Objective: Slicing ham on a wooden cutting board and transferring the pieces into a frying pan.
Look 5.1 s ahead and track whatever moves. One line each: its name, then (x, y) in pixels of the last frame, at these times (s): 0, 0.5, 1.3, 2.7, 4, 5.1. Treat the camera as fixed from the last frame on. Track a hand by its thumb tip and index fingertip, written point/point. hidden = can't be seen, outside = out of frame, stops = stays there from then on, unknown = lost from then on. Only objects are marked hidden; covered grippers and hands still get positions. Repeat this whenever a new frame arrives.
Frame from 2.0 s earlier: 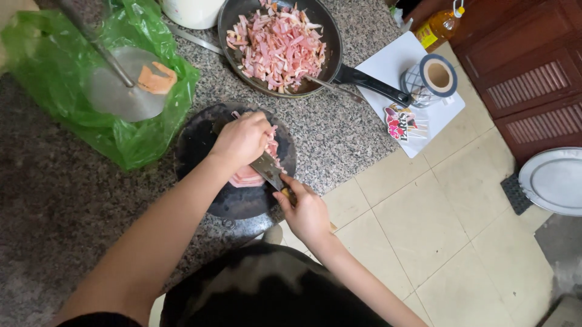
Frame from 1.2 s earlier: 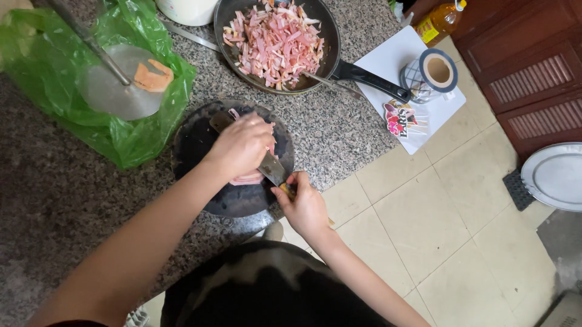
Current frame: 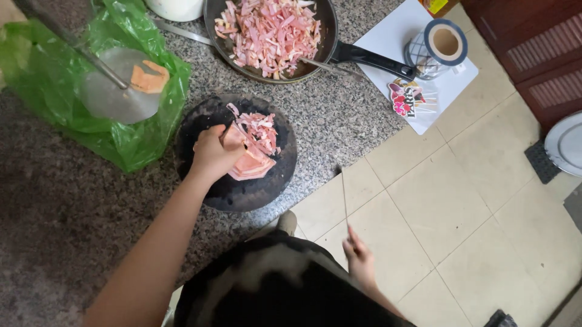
steel kitchen cleaver: (346, 202) (363, 139) (265, 138) (222, 147) stops
stack of pink ham slices: (247, 155) (241, 162) (216, 166) (220, 158) stops
left hand: (245, 148)/(223, 130) (242, 159)/(224, 144) (205, 182)/(192, 179) (226, 161)/(226, 153) stops
right hand: (340, 243)/(348, 228) (349, 177)/(362, 162) (285, 190)/(282, 167) (253, 186)/(246, 165) (251, 184)/(243, 162) (251, 185)/(241, 163)

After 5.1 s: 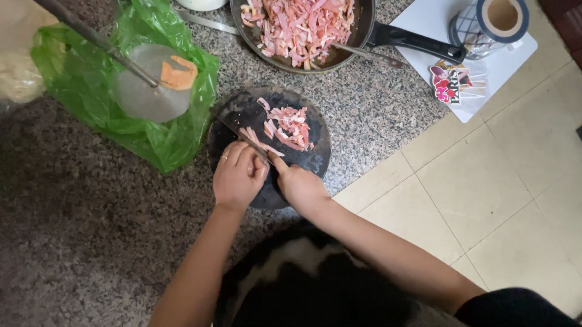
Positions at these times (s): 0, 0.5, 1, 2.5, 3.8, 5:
steel kitchen cleaver: (251, 144) (277, 158) (282, 172) (268, 163) (282, 171) (257, 148)
right hand: (285, 179)/(274, 156) (307, 194)/(299, 178) (319, 213)/(308, 188) (301, 200)/(289, 177) (319, 211)/(308, 188) (286, 182)/(277, 162)

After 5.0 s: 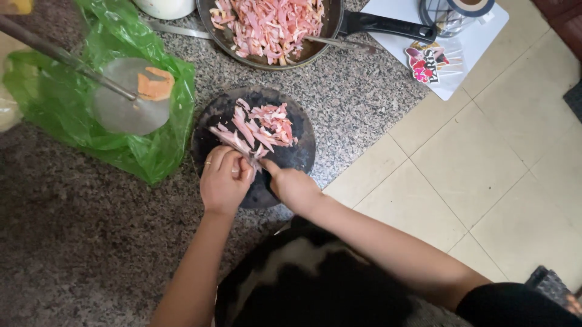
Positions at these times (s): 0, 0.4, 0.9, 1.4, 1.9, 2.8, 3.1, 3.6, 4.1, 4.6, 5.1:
steel kitchen cleaver: (244, 152) (255, 155) (243, 158) (240, 151) (268, 154) (258, 171) (242, 156) (263, 166) (243, 155) (242, 159) (236, 157)
stack of pink ham slices: (239, 158) (241, 160) (236, 164) (235, 160) (238, 159) (232, 166) (228, 162) (233, 161) (239, 164) stops
right hand: (277, 183)/(266, 164) (296, 189)/(284, 169) (283, 194)/(269, 170) (280, 189)/(267, 167) (299, 190)/(289, 172) (293, 193)/(279, 174) (300, 193)/(288, 175) (301, 201)/(288, 181) (284, 189)/(270, 169) (281, 194)/(271, 173) (274, 190)/(265, 172)

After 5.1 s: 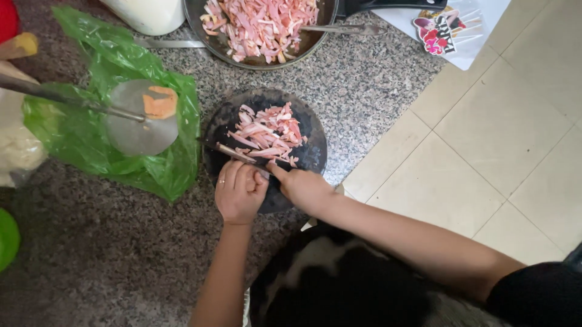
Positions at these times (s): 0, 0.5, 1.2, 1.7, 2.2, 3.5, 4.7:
steel kitchen cleaver: (244, 159) (273, 177) (250, 167) (241, 163) (272, 177) (246, 166) (263, 174)
right hand: (286, 185)/(275, 168) (325, 206)/(306, 184) (295, 193)/(279, 176) (286, 188)/(273, 172) (324, 205)/(306, 182) (290, 191)/(277, 175) (315, 202)/(299, 183)

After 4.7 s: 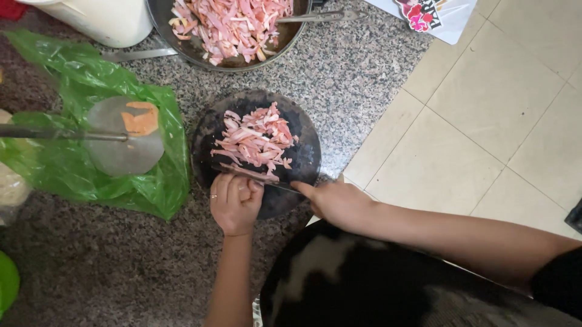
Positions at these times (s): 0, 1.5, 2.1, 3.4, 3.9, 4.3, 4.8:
steel kitchen cleaver: (262, 180) (232, 170) (243, 172) (255, 168) (277, 141) (280, 146) (267, 184)
stack of pink ham slices: (242, 181) (241, 181) (240, 178) (239, 179) (231, 193) (240, 179) (240, 182)
left hand: (252, 178)/(244, 178) (249, 179)/(244, 179) (249, 178)/(243, 176) (250, 179)/(245, 175) (287, 184)/(287, 178) (243, 164)/(246, 154) (249, 183)/(243, 179)
right hand: (317, 204)/(300, 186) (285, 192)/(267, 178) (290, 188)/(277, 178) (296, 185)/(296, 171) (312, 176)/(317, 167) (314, 180)/(318, 171) (316, 205)/(312, 190)

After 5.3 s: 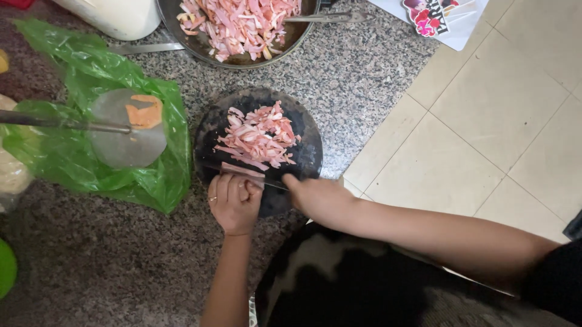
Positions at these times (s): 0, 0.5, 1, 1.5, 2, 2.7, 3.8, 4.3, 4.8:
steel kitchen cleaver: (253, 179) (248, 176) (245, 173) (266, 184) (253, 178) (262, 172) (250, 175) (247, 173) (245, 175)
right hand: (299, 199)/(297, 189) (295, 198)/(291, 186) (286, 190)/(280, 175) (316, 206)/(311, 193) (301, 200)/(296, 188) (307, 194)/(306, 187) (298, 199)/(290, 183) (294, 195)/(289, 184) (292, 195)/(287, 183)

